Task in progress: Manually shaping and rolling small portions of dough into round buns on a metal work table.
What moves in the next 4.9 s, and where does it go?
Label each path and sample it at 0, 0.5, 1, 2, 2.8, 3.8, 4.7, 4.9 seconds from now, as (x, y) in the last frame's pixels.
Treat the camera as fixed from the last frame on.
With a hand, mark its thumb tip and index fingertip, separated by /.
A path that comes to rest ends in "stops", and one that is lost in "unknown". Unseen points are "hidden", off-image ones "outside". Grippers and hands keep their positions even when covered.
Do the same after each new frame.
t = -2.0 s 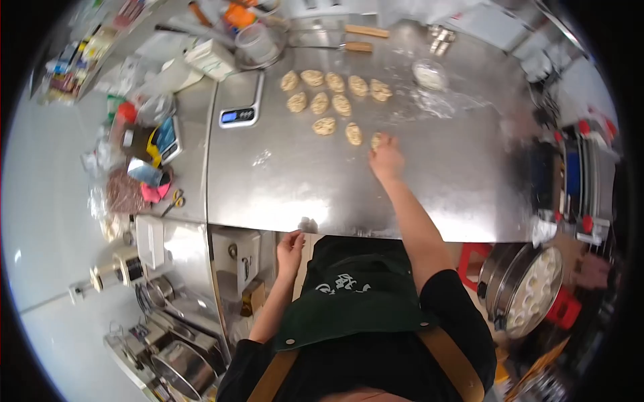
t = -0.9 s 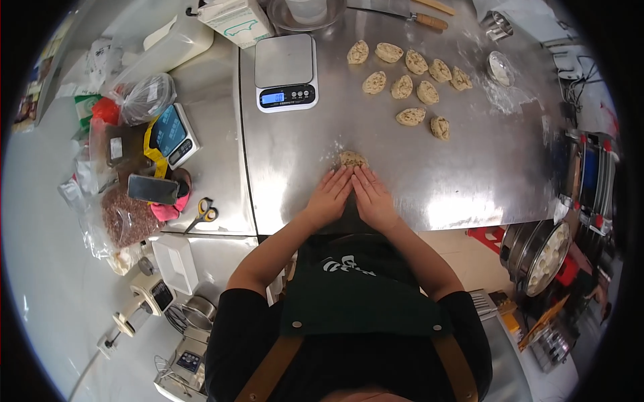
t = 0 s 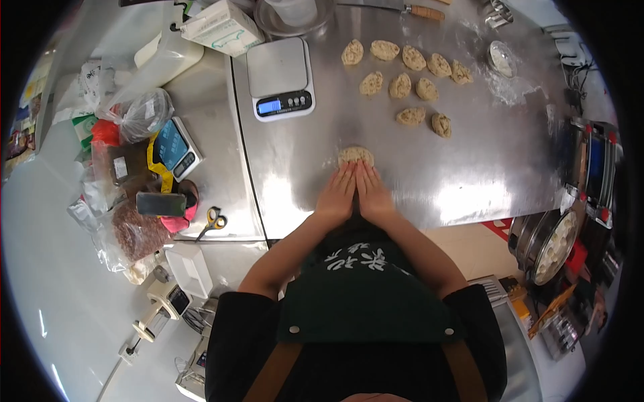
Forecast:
speckled dough piece: (355, 159) (353, 152) (353, 154) (406, 177) hidden (405, 176) (404, 170) (403, 168)
left hand: (350, 197)/(354, 170) (347, 179)/(347, 151) (345, 181)/(348, 155) (398, 170)/(404, 162) (399, 185)/(403, 175) (397, 189)/(399, 171) (391, 193)/(394, 167) (393, 171)/(397, 147)
right hand: (360, 190)/(360, 164) (354, 178)/(354, 150) (357, 179)/(357, 154) (418, 168)/(420, 167) (402, 146)/(402, 140) (411, 167)/(412, 160) (414, 149)/(417, 141) (416, 142)/(416, 136)

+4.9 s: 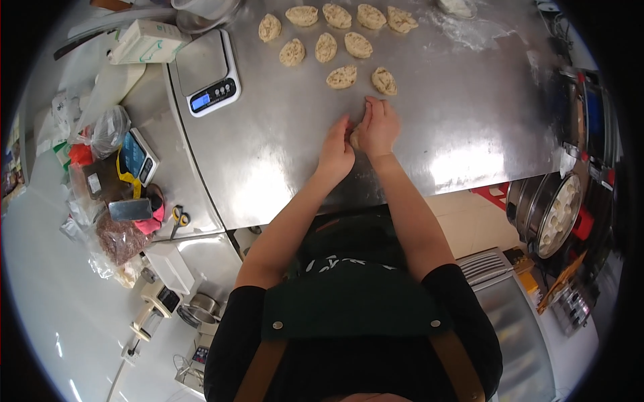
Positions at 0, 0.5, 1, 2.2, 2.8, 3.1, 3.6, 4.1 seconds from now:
speckled dough piece: (356, 138) (369, 141) (374, 150) (368, 145) (374, 147) (373, 149) (371, 150) (360, 161)
left hand: (345, 143)/(347, 116) (360, 169)/(354, 135) (367, 171)/(369, 139) (361, 171)/(359, 134) (364, 170)/(369, 135) (363, 167)/(363, 131) (361, 166)/(366, 131) (357, 182)/(356, 145)
right hand: (368, 107)/(367, 100) (383, 118)/(385, 112) (388, 124)/(389, 117) (381, 126)/(380, 118) (393, 128)/(397, 118) (394, 130)/(398, 122) (397, 132)/(397, 124) (381, 128)/(383, 119)

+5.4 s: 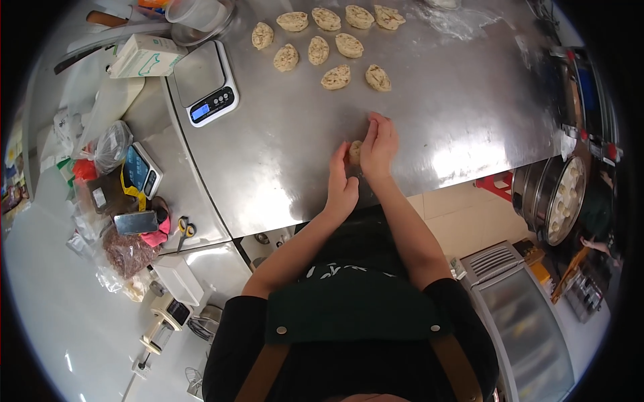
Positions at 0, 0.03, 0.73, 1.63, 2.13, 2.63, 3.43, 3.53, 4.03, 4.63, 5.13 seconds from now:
speckled dough piece: (355, 153) (354, 153) (364, 160) (333, 142) (337, 147) (340, 153) (331, 148) (332, 148) (333, 156) (338, 167) (333, 152)
left hand: (351, 180)/(347, 144) (350, 181)/(346, 144) (351, 187)/(350, 153) (335, 172)/(322, 138) (332, 180)/(329, 143) (330, 185)/(332, 148) (322, 183)/(321, 145) (322, 179)/(321, 142) (324, 185)/(324, 149) (325, 185)/(331, 150) (323, 185)/(322, 148)
right hand: (369, 124)/(371, 116) (368, 124)/(370, 115) (380, 141)/(382, 132) (343, 116)/(340, 105) (353, 120)/(353, 111) (360, 130)/(361, 121) (344, 125)/(346, 117) (349, 127)/(350, 119) (357, 132)/(356, 125) (358, 146)/(357, 137) (349, 126)/(348, 119)

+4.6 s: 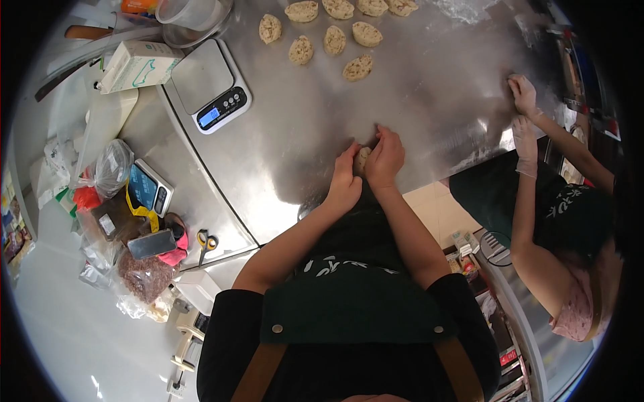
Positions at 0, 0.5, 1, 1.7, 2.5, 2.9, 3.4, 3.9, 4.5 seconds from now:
speckled dough piece: (363, 159) (359, 144) (356, 149) (363, 169) (356, 150) (357, 161) (362, 160) (366, 159) (342, 149)
right hand: (382, 135)/(380, 126) (374, 116)/(372, 110) (372, 120)/(373, 111) (385, 140)/(384, 131) (378, 121)/(378, 111) (377, 125)/(376, 116) (383, 136)/(381, 127) (388, 129)/(385, 119) (351, 138)/(350, 127)

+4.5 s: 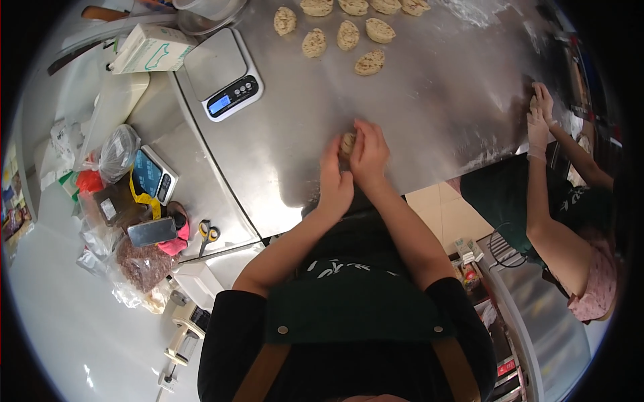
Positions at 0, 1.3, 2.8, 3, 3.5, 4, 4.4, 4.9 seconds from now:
speckled dough piece: (348, 145) hidden (367, 180) (370, 165) (331, 154) (333, 187) (333, 191) (319, 195)
left hand: (342, 173)/(339, 137) (354, 192)/(347, 154) (368, 192)/(361, 161) (375, 183)/(367, 148) (320, 178)/(318, 119) (286, 205)/(319, 138) (321, 220)/(332, 149) (276, 213)/(319, 147)
right hand: (358, 134)/(357, 123) (366, 125)/(364, 116) (389, 150)/(385, 144) (379, 159)/(385, 131) (332, 161)/(329, 109) (328, 192)/(304, 156) (332, 195)/(309, 139) (314, 221)/(303, 155)

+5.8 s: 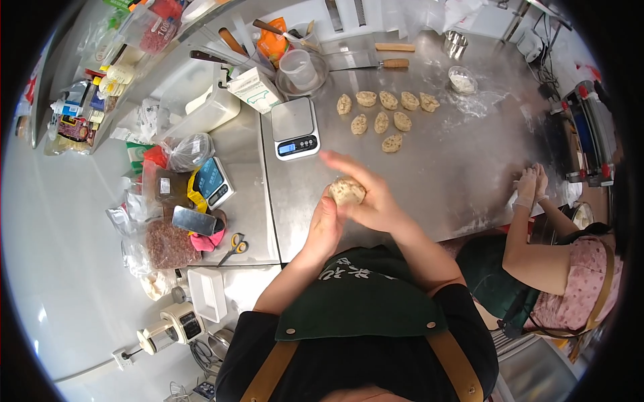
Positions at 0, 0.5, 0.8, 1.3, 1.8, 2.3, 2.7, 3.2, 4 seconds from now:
left hand: (317, 200)/(351, 176) (309, 197)/(354, 186) (322, 203)/(347, 174) (324, 204)/(356, 182) (314, 200)/(347, 185) (335, 194)/(349, 191) (354, 214)/(341, 198) (342, 196)/(338, 179) (343, 204)/(351, 190)
right hand: (335, 202)/(329, 158) (338, 189)/(328, 165) (337, 202)/(329, 172) (337, 205)/(329, 174) (336, 192)/(322, 173) (370, 179)/(364, 169) (356, 211)/(359, 196) (353, 207)/(365, 185) (355, 203)/(367, 180)

